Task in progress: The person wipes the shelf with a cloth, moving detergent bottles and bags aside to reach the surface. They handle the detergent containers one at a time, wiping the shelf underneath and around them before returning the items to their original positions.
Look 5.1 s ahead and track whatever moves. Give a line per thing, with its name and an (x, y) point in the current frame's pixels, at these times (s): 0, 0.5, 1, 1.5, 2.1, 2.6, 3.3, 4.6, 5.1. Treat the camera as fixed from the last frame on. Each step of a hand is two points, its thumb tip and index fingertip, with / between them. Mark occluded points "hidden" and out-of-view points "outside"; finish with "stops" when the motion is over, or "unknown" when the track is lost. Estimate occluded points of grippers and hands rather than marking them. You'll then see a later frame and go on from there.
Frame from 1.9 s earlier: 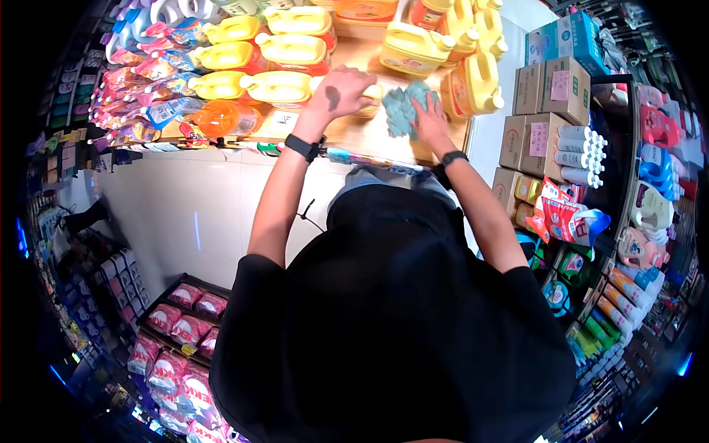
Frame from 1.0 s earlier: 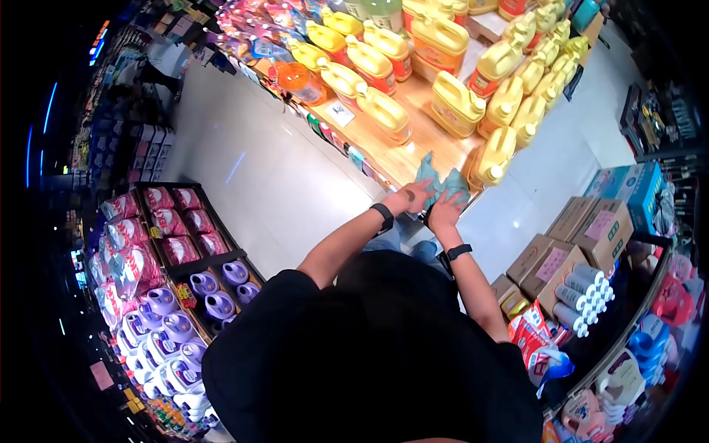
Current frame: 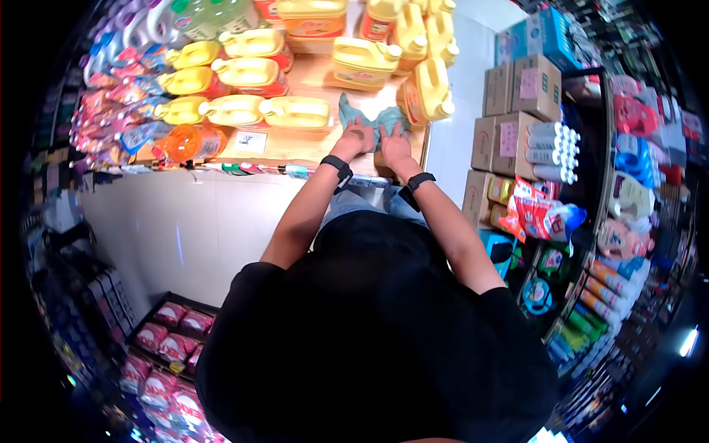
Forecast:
teal cleaning cloth: (371, 119) (398, 159) (527, 174) (543, 141) (463, 23) (454, 30) (452, 2) (450, 31) outside
left hand: (369, 142)/(369, 132) (397, 160)/(388, 163) (532, 191)/(539, 174) (551, 156)/(555, 150) (451, 68)/(433, 63) (457, 73)/(449, 63) (461, 51)/(441, 48) (461, 53)/(447, 48) (459, 47)/(446, 43)
right hand: (384, 147)/(382, 126) (411, 170)/(404, 164) (519, 179)/(520, 162) (537, 149)/(540, 136) (478, 23)/(468, 16) (465, 22)/(458, 23) outside (463, 29)/(450, 22) outside

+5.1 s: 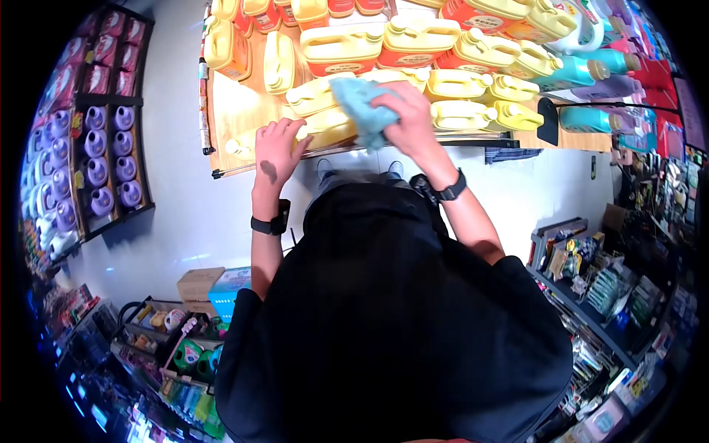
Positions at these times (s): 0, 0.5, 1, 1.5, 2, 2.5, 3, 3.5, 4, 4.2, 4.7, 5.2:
teal cleaning cloth: (364, 107) (413, 112) (478, 108) (390, 103) (472, 105) (469, 107) (543, 115) (534, 115) (533, 115) (534, 114) (571, 129) (543, 131)
left hand: (308, 139)/(303, 122) (390, 125)/(391, 109) (389, 126)/(386, 108) (377, 124)/(376, 109) (380, 123)/(379, 106) (431, 118)/(443, 103) (480, 128)/(486, 106) (522, 121)/(529, 107) (517, 119)/(520, 107) (516, 121)/(517, 107) (517, 122)/(523, 105) (553, 161)/(560, 154)
right hand: (389, 115)/(376, 103) (427, 128)/(420, 119) (490, 114)/(483, 97) (407, 118)/(392, 103) (477, 125)/(482, 102) (477, 130)/(469, 111) (544, 129)/(551, 111) (537, 121)/(541, 111) (537, 120)/(541, 111) (537, 124)/(545, 113) (569, 138)/(578, 126) (546, 152)/(546, 136)

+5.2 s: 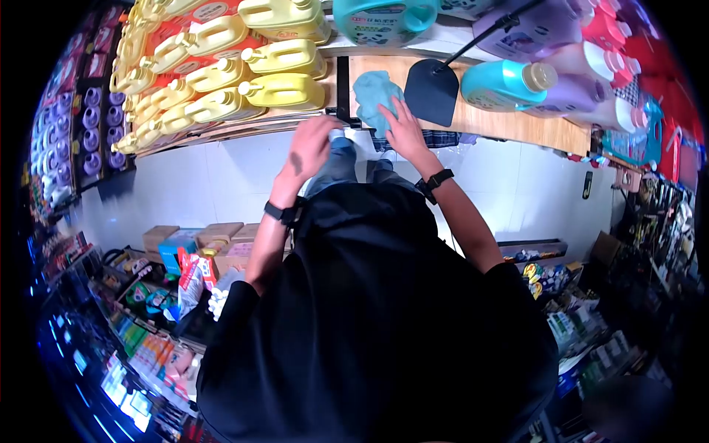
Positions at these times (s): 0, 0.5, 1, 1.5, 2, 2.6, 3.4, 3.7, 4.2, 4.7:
teal cleaning cloth: (377, 100) (373, 85) (368, 73) (375, 74) (374, 88) (374, 100) (384, 104) (404, 104) (410, 106) (445, 105)
left hand: (325, 139)/(339, 127) (364, 107)/(370, 83) (369, 96)/(366, 70) (369, 83)/(370, 64) (370, 99)/(370, 83) (361, 116)/(372, 98) (362, 123)/(384, 111) (391, 126)/(406, 109) (394, 121)/(410, 105) (406, 128)/(425, 111)
right hand: (389, 130)/(381, 106) (376, 119)/(370, 93) (377, 100)/(369, 79) (377, 98)/(373, 76) (381, 121)/(377, 97) (384, 130)/(375, 109) (400, 125)/(392, 113) (423, 126)/(416, 114) (428, 124)/(421, 110) (450, 131)/(450, 115)

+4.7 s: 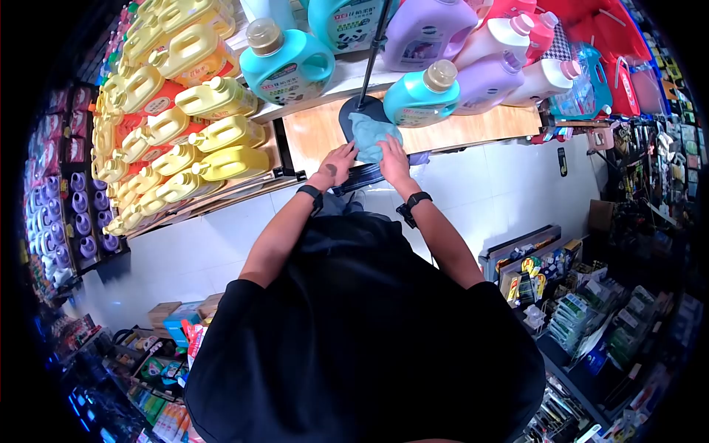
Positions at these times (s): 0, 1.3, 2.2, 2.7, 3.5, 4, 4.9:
teal cleaning cloth: (373, 136) (371, 142) (473, 133) (434, 143) (486, 133) (533, 125) (439, 142)
left hand: (345, 169)/(357, 147) (341, 165)/(353, 151) (394, 164)/(398, 151) (426, 164)/(437, 141) (480, 153)/(487, 130) (529, 138)/(536, 123) (436, 163)/(436, 141)
right hand: (385, 159)/(380, 143) (382, 162)/(378, 148) (483, 147)/(482, 134) (445, 161)/(435, 147) (501, 144)/(494, 134) (537, 136)/(534, 126) (455, 148)/(440, 140)

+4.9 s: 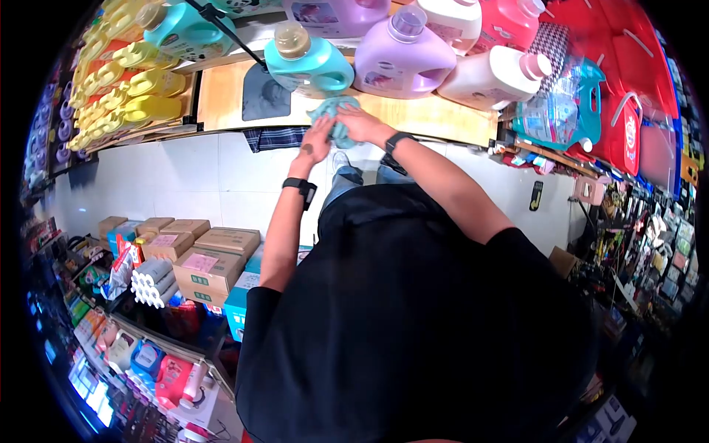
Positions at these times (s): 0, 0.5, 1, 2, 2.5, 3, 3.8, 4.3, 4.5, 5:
teal cleaning cloth: (336, 120) (346, 116) (459, 129) (418, 121) (319, 119) (333, 117) (479, 130) (478, 128) (463, 123) (409, 114)
left hand: (327, 141)/(334, 117) (338, 138)/(348, 114) (448, 150)/(460, 130) (405, 140)/(416, 120) (311, 143)/(319, 120) (324, 140)/(335, 115) (467, 141)/(479, 126) (466, 141)/(478, 125) (449, 134)/(460, 118) (390, 130)/(405, 115)
right hand: (351, 130)/(337, 117) (366, 132)/(353, 119) (473, 147)/(465, 134) (430, 138)/(420, 123) (336, 128)/(323, 120) (353, 128)/(338, 118) (485, 144)/(481, 132) (481, 144)/(479, 130) (467, 136)/(462, 122) (420, 128)/(413, 115)

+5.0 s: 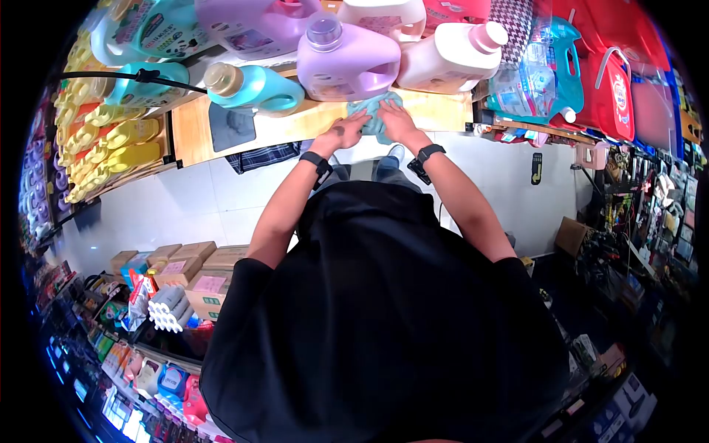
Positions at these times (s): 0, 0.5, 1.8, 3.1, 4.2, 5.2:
teal cleaning cloth: (374, 114) (321, 125) (379, 116) (381, 124) (445, 118) (273, 139)
left hand: (357, 134)/(370, 116) (306, 150)/(316, 130) (368, 133)/(376, 116) (357, 147)/(374, 131) (427, 137)/(441, 122) (267, 167)/(271, 145)
right hand: (388, 126)/(379, 113) (336, 135)/(324, 125) (395, 125)/(386, 116) (399, 141)/(392, 139) (450, 135)/(447, 123) (282, 150)/(274, 146)

